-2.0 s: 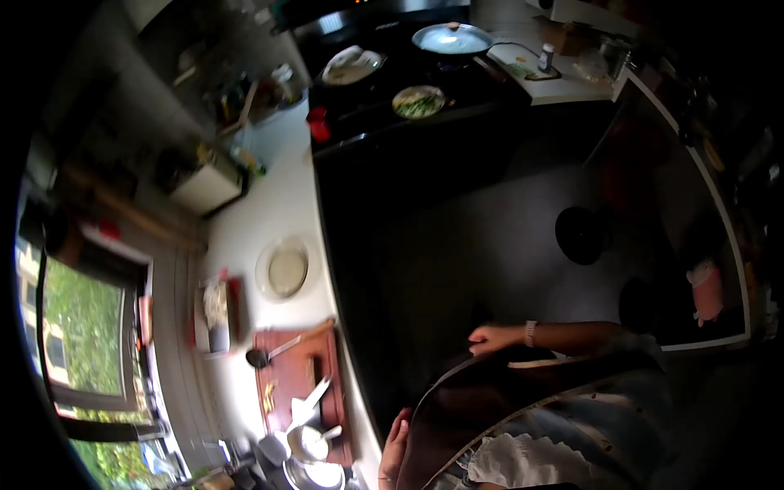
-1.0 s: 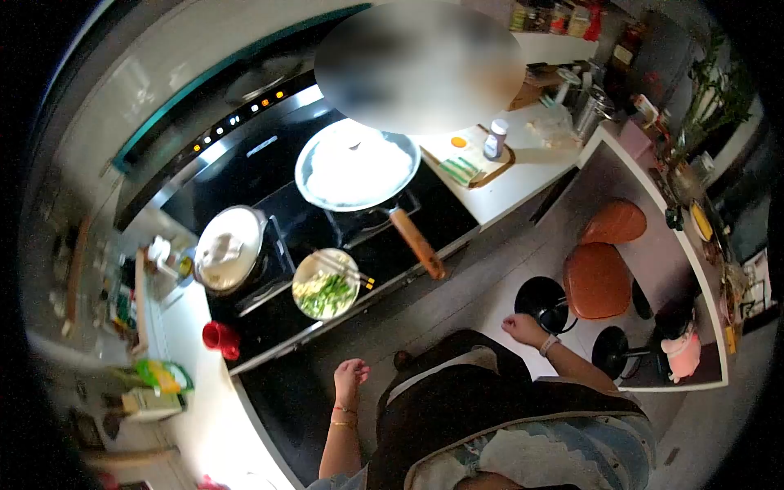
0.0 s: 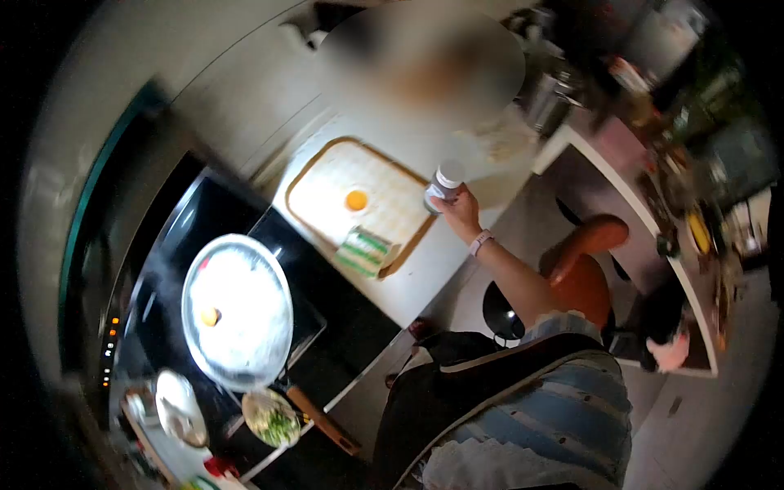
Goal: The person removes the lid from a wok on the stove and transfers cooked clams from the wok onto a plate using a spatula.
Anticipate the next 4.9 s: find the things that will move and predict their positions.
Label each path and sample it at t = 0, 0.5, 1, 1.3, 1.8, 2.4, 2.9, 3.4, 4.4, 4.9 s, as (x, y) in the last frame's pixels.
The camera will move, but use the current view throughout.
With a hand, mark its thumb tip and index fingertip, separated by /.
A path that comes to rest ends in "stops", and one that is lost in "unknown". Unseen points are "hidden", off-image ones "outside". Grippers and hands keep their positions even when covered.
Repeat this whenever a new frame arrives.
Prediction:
small bottle with white cap: (443, 187) (612, 103) (511, 156) (450, 196) (448, 206) stops
glass wok lid: (236, 312) (236, 312) (236, 312) (236, 312) (236, 312) (211, 331) (172, 342) (177, 344) (188, 348) (212, 330)
left hand: (377, 443)/(381, 448) (367, 430)/(369, 435) (384, 444)/(388, 448) (379, 443)/(381, 442) (401, 456)/(406, 457) (454, 451)/(456, 449) (423, 458)/(423, 456) (433, 459)/(434, 457) (430, 454)/(431, 452) (424, 463)/(426, 461)
right hand: (432, 200)/(443, 186) (590, 104)/(607, 106) (506, 161)/(518, 150) (444, 206)/(451, 191) (255, 323)/(250, 318) (186, 321)/(189, 310) (146, 333)/(154, 324) (149, 333)/(157, 325) (159, 335)/(167, 328) (185, 313)/(191, 306)

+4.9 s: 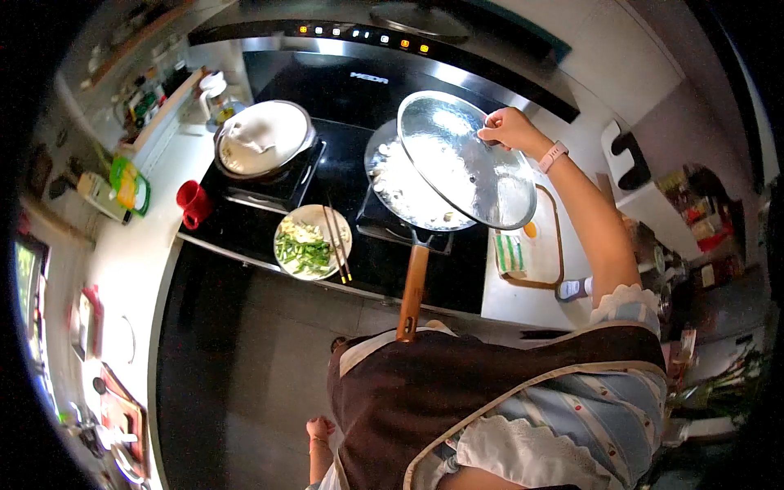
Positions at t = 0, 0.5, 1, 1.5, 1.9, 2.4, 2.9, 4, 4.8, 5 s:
glass wok lid: (466, 159) (542, 201) (526, 232) (521, 236) stops
metal spatula: hidden hidden hidden hidden (117, 438) (117, 438) (103, 434) (85, 360) (353, 226) (479, 236)
left hand: (322, 418)/(325, 418) (317, 419)/(319, 422) (328, 409)/(331, 414) (331, 335)/(327, 335) (278, 410)/(294, 403) (129, 439)/(133, 442) (110, 427)/(118, 427) (114, 389)/(109, 386) (355, 373)/(357, 363) (330, 316)/(326, 313)
right hand: (480, 133)/(492, 139) (555, 193)/(559, 189) (531, 221)/(537, 217) (532, 218)/(535, 206) (472, 198)/(471, 179) (149, 340)/(139, 324) (155, 371)/(148, 356) (230, 412)/(229, 397) (376, 336)/(367, 338) (474, 331)/(460, 342)

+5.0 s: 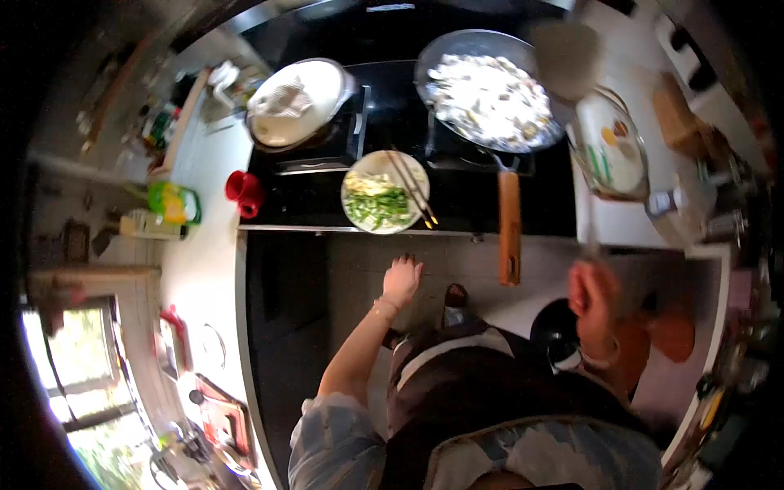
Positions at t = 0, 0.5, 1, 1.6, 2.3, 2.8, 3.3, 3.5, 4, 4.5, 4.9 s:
metal spatula: (579, 153) (548, 165) (555, 141) (582, 170) (621, 210) (635, 209) (622, 211) (630, 212) (655, 207) (623, 181) (618, 178)
black dish drawer: (402, 235) (396, 233) (388, 276) (427, 248) stops
pale green bowl: hidden hidden (383, 247) (383, 247) (442, 260) (474, 255) (474, 255) (474, 255) (474, 255) (474, 255) hidden
black ribbed plate: hidden hidden hidden hidden hidden (382, 265) (392, 268) (389, 266) (385, 255) (337, 292) (368, 299)
left hand: (420, 266)/(415, 264) (402, 228)/(399, 221) (399, 286)/(387, 275) (389, 278)/(385, 285) (423, 259)/(425, 257) (428, 246)/(417, 239) (384, 256)/(378, 251) (380, 253)/(376, 252) (366, 243)/(370, 248) (311, 317)/(315, 314) (332, 317)/(324, 326)
right hand: (588, 268)/(573, 283) (590, 225)/(572, 228) (592, 237)/(572, 241) (595, 270)/(579, 274) (608, 306)/(592, 307) (619, 314)/(603, 318) (610, 307)/(595, 311) (614, 315)/(599, 316) (626, 329)/(607, 323) (610, 278)/(605, 280) (605, 274)/(602, 278)

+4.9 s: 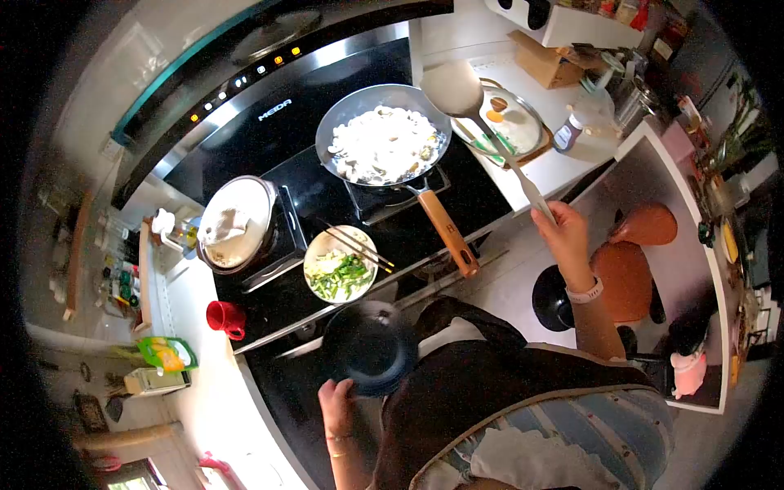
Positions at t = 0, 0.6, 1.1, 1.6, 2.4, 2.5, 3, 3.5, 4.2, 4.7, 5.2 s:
metal spatula: (494, 141) (458, 79) (424, 77) (421, 92) (407, 63) (411, 65) (413, 115) (412, 110) (436, 99) (416, 132) (419, 117)
black ribbed plate: (369, 348) (487, 202) (480, 183) stops
pile of clams: (383, 145) (383, 145) (383, 145) (383, 145) (383, 145) (383, 145) (375, 149) (377, 145) (376, 143) (367, 145) (371, 139)
left hand: (349, 380)/(346, 391) (476, 225)/(473, 242) (465, 249)/(471, 259) (429, 376)/(436, 378) (439, 362)/(441, 367) (439, 365)/(443, 369) (439, 374)/(447, 377) stops
right hand: (534, 213)/(535, 218) (523, 112)/(520, 96) (480, 83)/(462, 74) (472, 97)/(460, 88) (465, 50)/(444, 42) (460, 46)/(439, 41) (446, 105)/(441, 101) (457, 96)/(447, 92) (477, 73)/(464, 66) (454, 123)/(447, 117) (476, 104)/(466, 97)

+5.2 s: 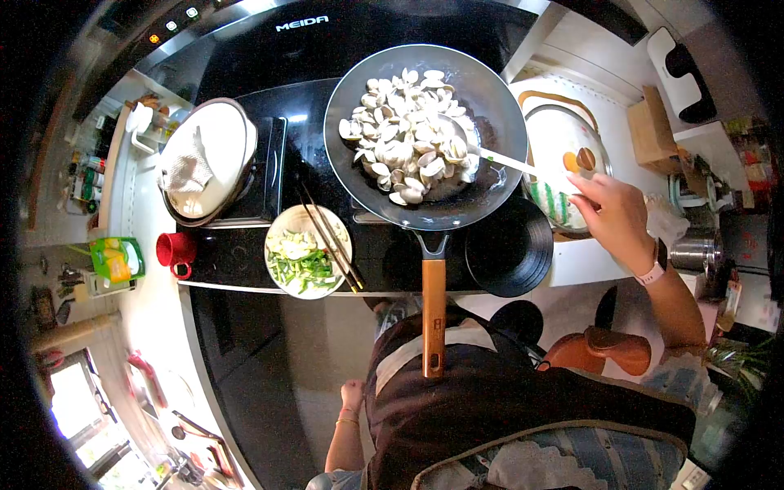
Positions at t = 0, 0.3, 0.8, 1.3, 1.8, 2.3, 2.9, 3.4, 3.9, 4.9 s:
metal spatula: (490, 156) (512, 114) (478, 94) (506, 78) (483, 142) (484, 147) (488, 149) (501, 159) (501, 168) (514, 105)
pile of clams: (408, 136) (412, 138) (414, 143) (419, 147) (413, 150) (413, 152) (417, 157) (416, 154) (413, 160) (421, 162)
left hand: (361, 381)/(365, 386) (361, 379)/(365, 382) (366, 386)/(372, 390) (366, 378)/(368, 384) (365, 383)/(370, 388) (364, 381)/(368, 385) (363, 380)/(368, 384) (345, 337)/(352, 340) (390, 455)/(563, 478) outside
right hand: (576, 199)/(570, 178) (607, 174)/(595, 147) (561, 127)/(542, 105) (603, 121)/(588, 101) (556, 163)/(548, 144) (575, 194)/(563, 171) (592, 210)/(580, 181) (596, 210)/(591, 183) (588, 217)/(584, 195) (593, 167)/(585, 140)

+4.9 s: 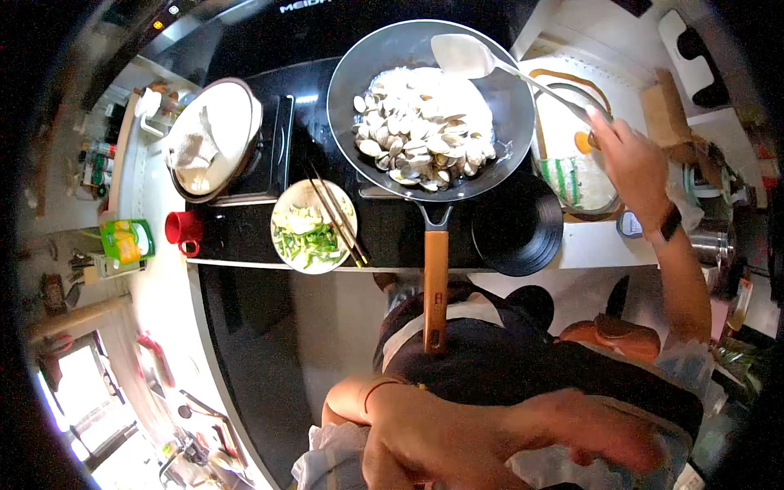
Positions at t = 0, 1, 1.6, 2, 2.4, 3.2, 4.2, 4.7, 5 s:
metal spatula: (517, 73) (497, 146) (486, 164) (473, 170) (473, 178) (466, 177) (461, 199) (464, 197) (456, 198)
black ribbed plate: (517, 227) (517, 227) (517, 227) (517, 227) (505, 233) (404, 310) (274, 245) (277, 227) (276, 227)
pile of clams: (423, 131) (409, 110) (404, 115) (400, 117) (407, 120) (396, 123) (401, 134) (398, 139) (400, 129)
left hand: outside (408, 263)/(420, 261) (421, 265)/(421, 258) (422, 279)/(421, 273) (473, 283)/(467, 259) (375, 339)/(375, 321) (255, 291)/(259, 273) (255, 269)/(259, 253) (253, 270)/(257, 253)
right hand: (602, 139)/(592, 110) (530, 167)/(527, 155) (534, 201)/(533, 179) (527, 220)/(528, 198) (522, 231)/(524, 209) (517, 229)/(519, 206) (507, 255)/(512, 233) (507, 250)/(513, 228) (508, 246)/(513, 229)

